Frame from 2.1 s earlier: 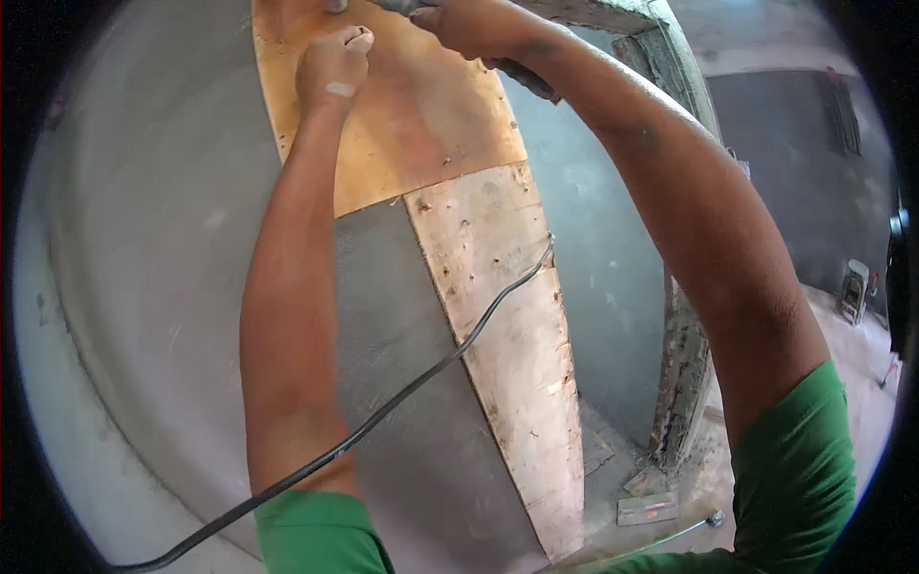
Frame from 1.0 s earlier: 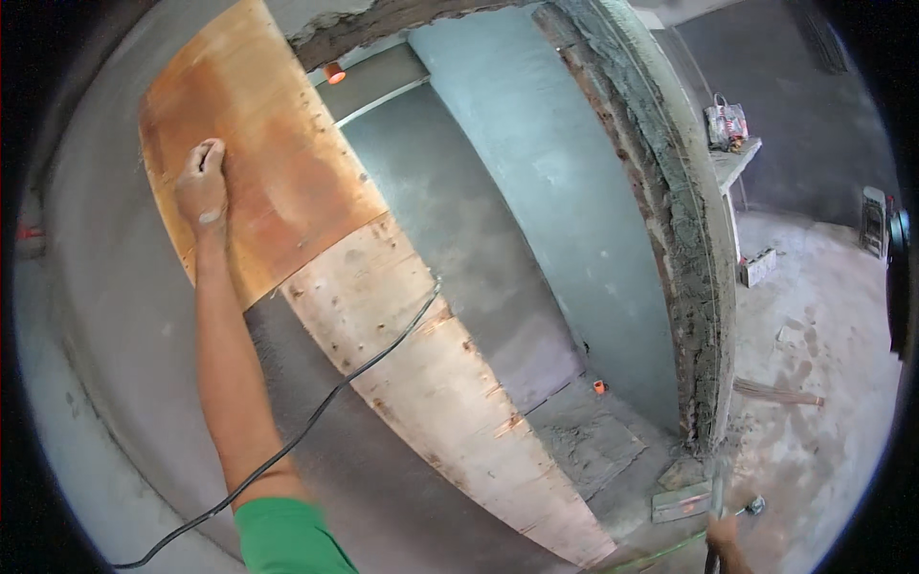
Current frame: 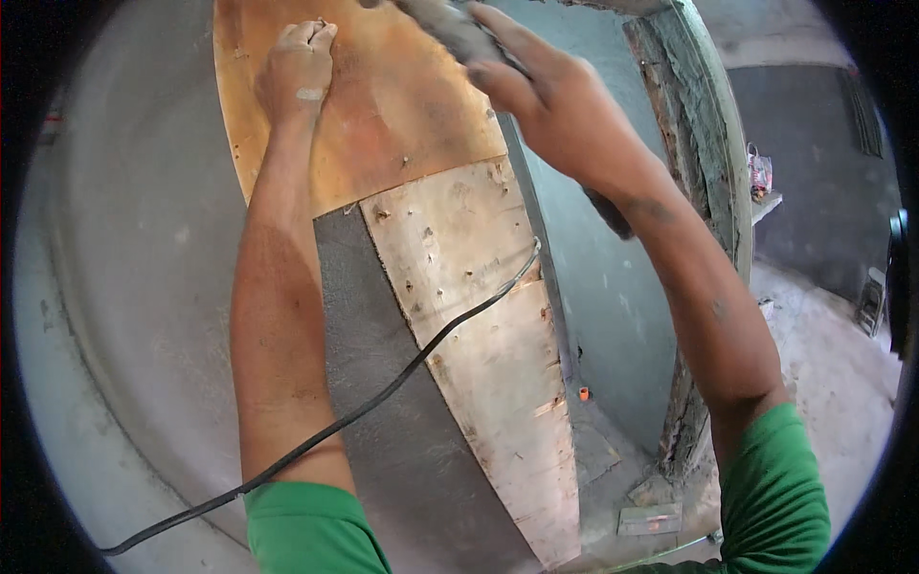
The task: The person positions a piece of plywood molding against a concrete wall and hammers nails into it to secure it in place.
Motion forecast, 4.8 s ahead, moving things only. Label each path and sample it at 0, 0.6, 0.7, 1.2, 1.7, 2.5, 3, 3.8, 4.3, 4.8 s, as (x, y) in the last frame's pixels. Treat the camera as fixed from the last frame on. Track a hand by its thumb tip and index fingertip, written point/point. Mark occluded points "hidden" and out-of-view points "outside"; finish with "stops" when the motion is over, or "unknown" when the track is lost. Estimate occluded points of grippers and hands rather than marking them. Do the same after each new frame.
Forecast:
claw hammer with wrapped handle: (495, 69) (454, 78) (466, 72) (449, 73) (467, 82) (517, 86) (477, 95) (477, 87) (459, 85) (503, 98)
small metal nail: (320, 22) (321, 32) (319, 32) (313, 37) (316, 39) stops
left hand: (329, 27)/(320, 26) (330, 30)/(320, 31) (328, 34)/(317, 35) (326, 35)/(313, 33) (327, 32)/(308, 28) (300, 29)/(292, 21) (281, 31)/(273, 26) (452, 556)/(450, 565) (448, 563)/(454, 565) (308, 439)/(312, 434)
right hand: (482, 58)/(479, 18) (400, 32)/(415, 36) (393, 26)/(404, 32) (394, 32)/(404, 37) (401, 37)/(418, 33) (462, 8)/outside (456, 93)/(466, 78) (458, 91)/(470, 81) (452, 96)/(464, 83) (451, 83)/(460, 69)

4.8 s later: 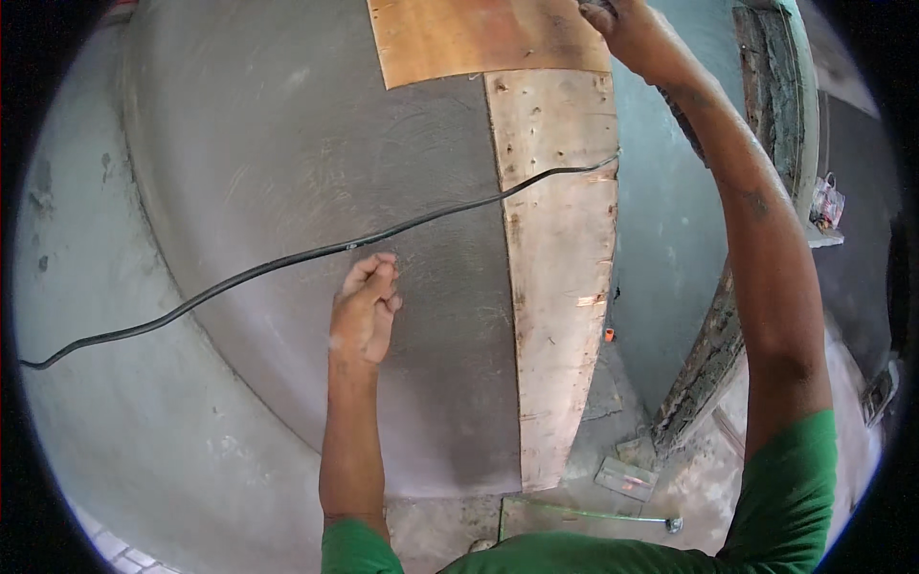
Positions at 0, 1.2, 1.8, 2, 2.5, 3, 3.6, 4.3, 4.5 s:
claw hammer with wrapped handle: (625, 29) (619, 23) (603, 14) (606, 16) (595, 47) (582, 55) (585, 45) stops
left hand: (385, 263)/(386, 261) (392, 175)/(388, 179) outside outside (488, 3)/(481, 5) (481, 19)/(476, 9) (484, 22)/(481, 12) stops
right hand: (586, 5)/outside (587, 1)/(595, 2) (589, 11)/(597, 2) (589, 10)/(598, 1) (586, 46)/(591, 27) (576, 58)/(582, 35) (580, 55)/(584, 29) (574, 49)/(582, 27) (571, 49)/(576, 30)

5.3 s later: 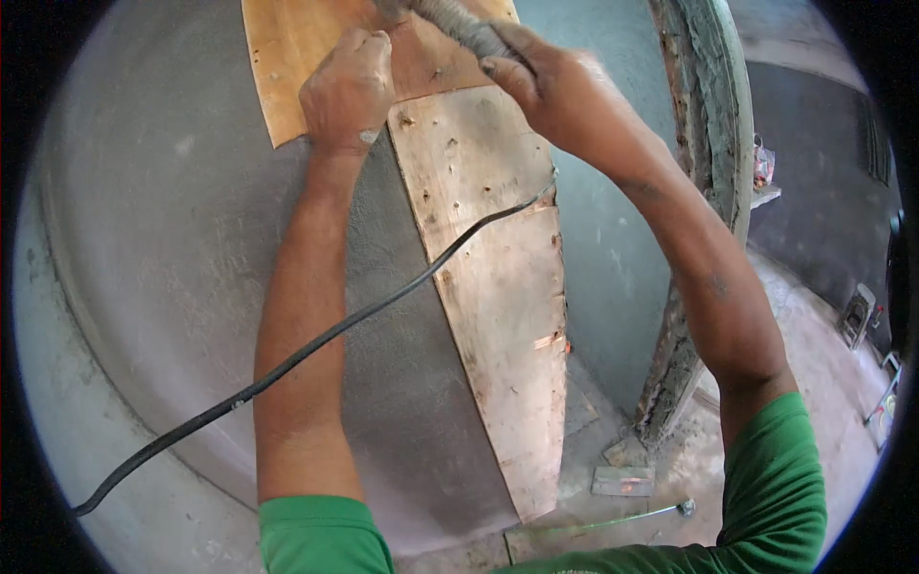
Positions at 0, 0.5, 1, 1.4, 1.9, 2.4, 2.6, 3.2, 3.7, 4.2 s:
claw hammer with wrapped handle: (495, 50) (519, 45) (509, 25) (509, 24) (519, 30) outside outside outside outside outside
small metal nail: (393, 27) (396, 33) hidden hidden hidden outside outside outside outside outside
left hand: (386, 48)/(382, 46) (383, 50)/(376, 42) (363, 15)/(351, 15) outside outside outside outside outside outside outside
right hand: (494, 60)/(501, 37) (507, 53)/(513, 35) (506, 28)/(514, 21) (511, 37)/(512, 23) (515, 43)/(520, 30) outside outside outside outside outside

